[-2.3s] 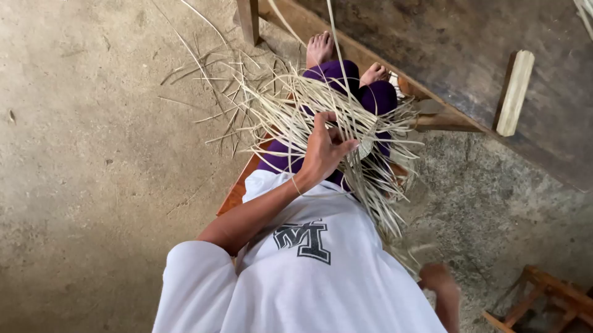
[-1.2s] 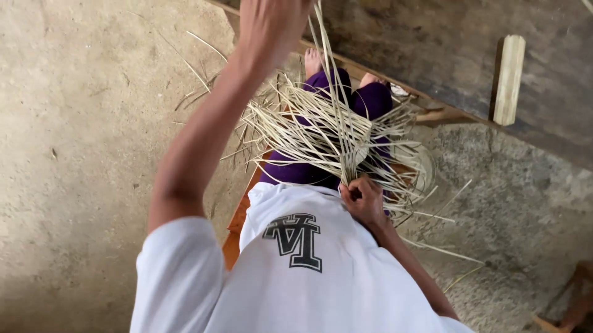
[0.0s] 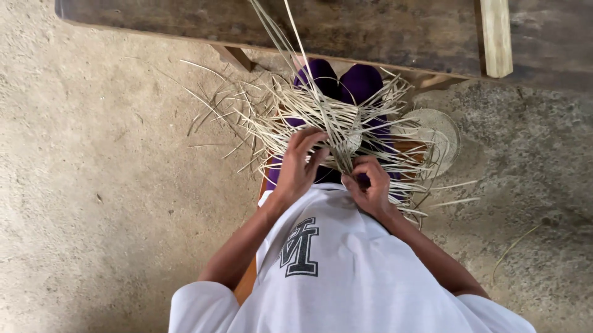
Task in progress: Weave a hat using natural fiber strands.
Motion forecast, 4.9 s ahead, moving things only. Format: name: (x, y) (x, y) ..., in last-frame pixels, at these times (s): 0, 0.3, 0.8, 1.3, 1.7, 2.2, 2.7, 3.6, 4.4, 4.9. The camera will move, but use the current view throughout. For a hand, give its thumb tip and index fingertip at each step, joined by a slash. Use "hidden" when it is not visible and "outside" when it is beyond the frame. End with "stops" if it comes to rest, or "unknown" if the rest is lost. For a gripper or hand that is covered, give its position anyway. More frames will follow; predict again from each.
partly woven straw hat with loose strands: (341, 141) (344, 141) (343, 140) (344, 146) (342, 138) (348, 150) (352, 156) (353, 146) (337, 145) (333, 146)
left hand: (327, 150)/(327, 137) (334, 148)/(333, 150) (332, 147)/(335, 150) (346, 147)/(346, 143) (352, 153)/(348, 148) (346, 155)/(343, 156) (348, 166)/(345, 161) (366, 152)/(363, 150) (329, 156)/(328, 157) (320, 156)/(326, 150)
right hand: (345, 174)/(354, 175) (351, 155)/(357, 153) (349, 158)/(352, 159) (355, 139)/(351, 139) (348, 140)/(347, 143) (311, 198)/(314, 204) (291, 201)/(292, 206) (231, 244)/(235, 246) (336, 165)/(339, 169) (355, 151)/(355, 143)

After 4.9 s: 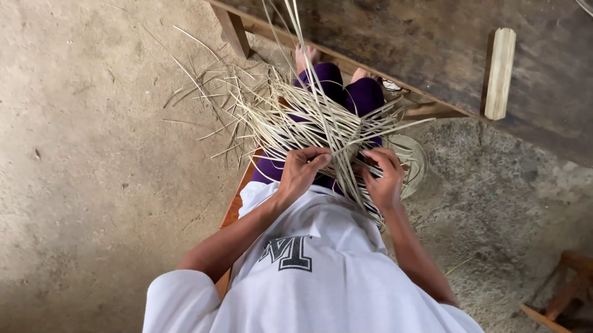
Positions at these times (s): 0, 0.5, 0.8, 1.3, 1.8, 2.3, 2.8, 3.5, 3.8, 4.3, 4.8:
partly woven straw hat with loose strands: (341, 148) (330, 149) (328, 150) (326, 152) (329, 155) (327, 153) (331, 154) (332, 151) (330, 152) (330, 157) (327, 156)
right hand: (360, 158)/(363, 150) (337, 163)/(330, 167) (332, 161)/(330, 166) (349, 161)/(339, 137) (328, 147)/(328, 147) (322, 159)/(329, 154) (331, 173)/(331, 146) (345, 162)/(341, 161) (342, 163)/(336, 161) (451, 86)/(457, 85) (322, 156)/(325, 141)

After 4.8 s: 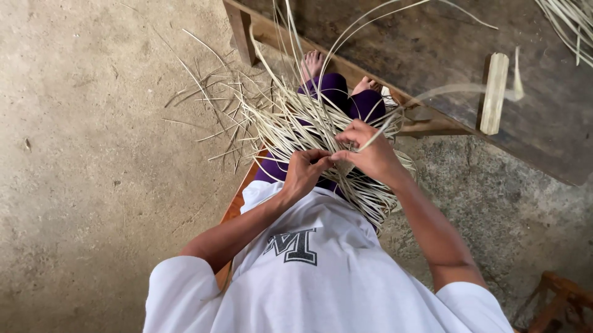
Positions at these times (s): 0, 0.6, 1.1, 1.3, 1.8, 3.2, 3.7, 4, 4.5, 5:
left hand: (331, 156)/(336, 156) (335, 162)/(341, 161) (336, 160)/(342, 159) (337, 158)/(342, 157) (342, 160)/(341, 158) (340, 162)/(341, 158) (340, 163)/(340, 158) (340, 160)/(344, 158) (339, 166)/(343, 160) (332, 167)/(336, 163)
right hand: (333, 155)/(336, 140) (345, 160)/(347, 145) (387, 223)/(419, 224) (414, 199)/(427, 200) (350, 169)/(356, 163) (351, 171)/(353, 176) (350, 169)/(353, 174) (352, 169)/(354, 174) (347, 163)/(336, 162) (324, 135)/(328, 120)

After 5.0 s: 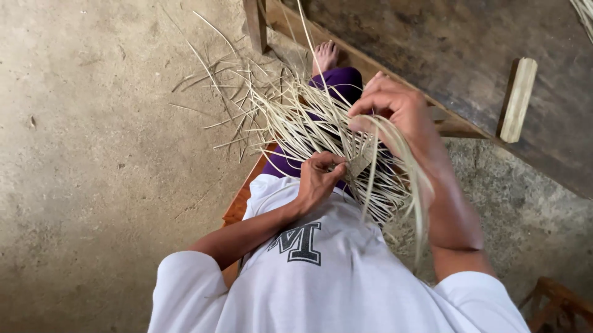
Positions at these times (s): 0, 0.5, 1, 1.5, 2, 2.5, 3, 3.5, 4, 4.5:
partly woven straw hat with loose strands: (350, 154) (342, 153) (353, 151) (351, 147) (359, 151) (353, 150) (363, 157) (352, 160) stops
left hand: (346, 168)/(350, 164) (341, 166)/(343, 165) (348, 159)/(354, 161) (344, 166)/(339, 171) (359, 159)/(358, 173) (337, 167)/(336, 163) (357, 159)/(355, 165) (338, 163)/(333, 161) (340, 150)/(338, 160) (325, 147)/(333, 150)
right hand: (343, 136)/(348, 121) (338, 166)/(345, 165) (352, 167)/(353, 169) (352, 155)/(355, 158) (358, 168)/(359, 173) (345, 149)/(351, 149) (365, 167)/(364, 173) (345, 141)/(349, 145) (361, 167)/(364, 168) (358, 144)/(365, 150)

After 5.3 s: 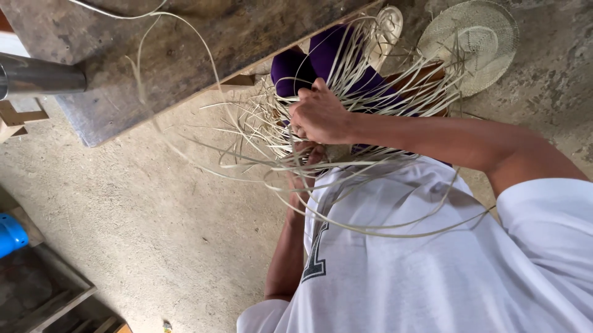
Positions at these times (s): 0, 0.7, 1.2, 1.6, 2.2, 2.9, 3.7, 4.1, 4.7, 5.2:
partly woven straw hat with loose strands: (332, 141) (335, 139) (340, 141) (339, 142) (342, 140) (342, 129) (323, 139) (312, 139) (325, 127) (348, 111)
left hand: (320, 142)/(323, 139) (320, 156)/(319, 149) (327, 150)/(325, 148) (325, 150)/(329, 146) (329, 152)/(328, 148) (330, 148)/(327, 149) (291, 116)/(290, 122) (197, 95)/(205, 95) (327, 146)/(291, 132) (307, 138)/(292, 136)
right hand: (295, 135)/(306, 132) (265, 83)/(267, 80) (317, 144)/(314, 136) (305, 141)/(315, 131) (311, 137)/(317, 133) (347, 152)/(340, 156) (331, 161)/(349, 170) (350, 159)/(350, 167) (346, 165)/(343, 161) (529, 167)/(534, 158)

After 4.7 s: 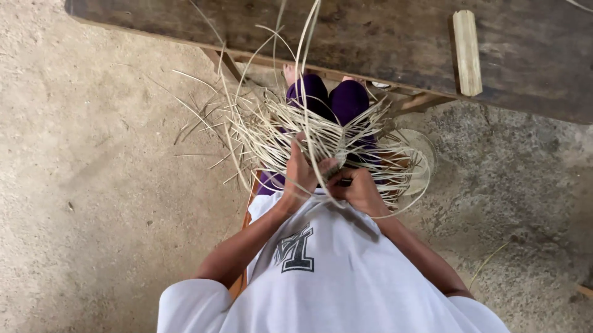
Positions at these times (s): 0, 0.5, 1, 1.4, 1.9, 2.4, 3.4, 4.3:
partly woven straw hat with loose strands: (335, 148) (338, 150) (333, 145) (330, 145) (323, 148) (323, 145) (330, 150) (323, 145)
left hand: (338, 162)/(307, 135) (320, 147)/(302, 140) (315, 152)/(315, 155) (322, 152)/(321, 160) (316, 148)/(321, 158) (316, 185)/(324, 167) (310, 150)/(310, 157) (330, 144)/(330, 157)
right hand: (329, 188)/(328, 183) (427, 259)/(430, 254) (349, 172)/(358, 171) (337, 162)/(340, 161) (333, 140)/(331, 141) (319, 163)/(318, 173) (413, 190)/(412, 192) (332, 138)/(327, 136)

